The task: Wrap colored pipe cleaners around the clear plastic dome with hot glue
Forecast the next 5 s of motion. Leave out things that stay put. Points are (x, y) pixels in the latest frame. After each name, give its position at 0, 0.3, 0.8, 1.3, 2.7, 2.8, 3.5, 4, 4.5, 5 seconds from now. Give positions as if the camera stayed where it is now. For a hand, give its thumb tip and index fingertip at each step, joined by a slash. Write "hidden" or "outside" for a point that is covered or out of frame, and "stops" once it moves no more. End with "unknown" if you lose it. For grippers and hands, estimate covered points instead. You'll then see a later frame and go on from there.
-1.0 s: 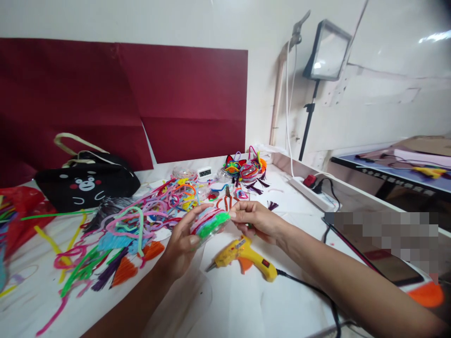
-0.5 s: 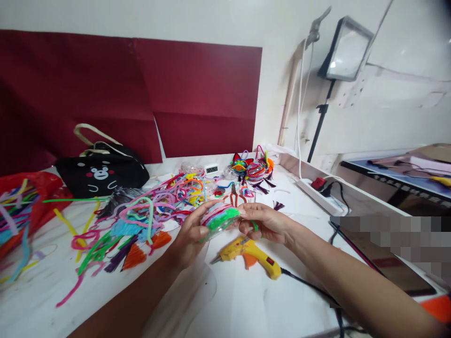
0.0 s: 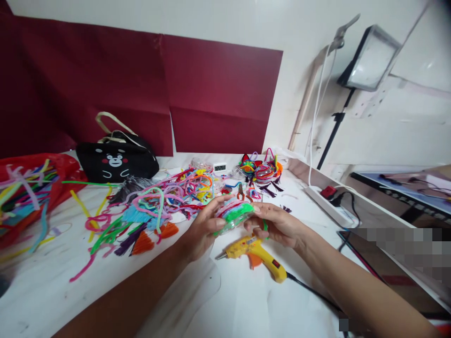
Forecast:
clear plastic dome wrapped with pipe cleaners: (235, 212) (235, 211) (235, 206) (234, 205) (226, 205) (226, 205) (227, 206) (227, 206) (230, 208) (230, 208)
left hand: (225, 222)/(232, 198) (225, 215)/(229, 198) (226, 205)/(224, 201) (219, 201)/(224, 198) (227, 208)/(226, 193) (226, 209)/(226, 193) (223, 209)/(228, 195) (222, 210)/(231, 201) (221, 205)/(231, 203) (219, 205)/(231, 203)
right hand: (252, 210)/(246, 215) (252, 208)/(248, 212) (252, 203)/(249, 207) (250, 204)/(248, 207) (245, 209)/(247, 206) (245, 210)/(248, 208) (246, 212)/(252, 220) (244, 213)/(252, 220) (250, 207)/(253, 212) (248, 213)/(250, 213)

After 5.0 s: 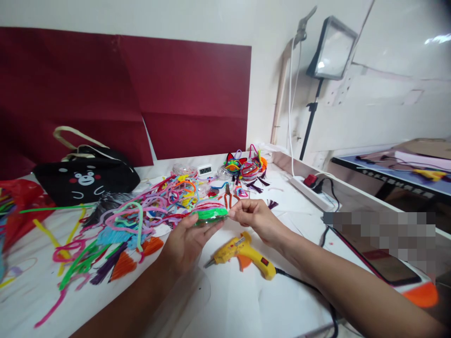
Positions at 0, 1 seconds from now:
left hand: (198, 213)/(212, 209) (197, 210)/(221, 211)

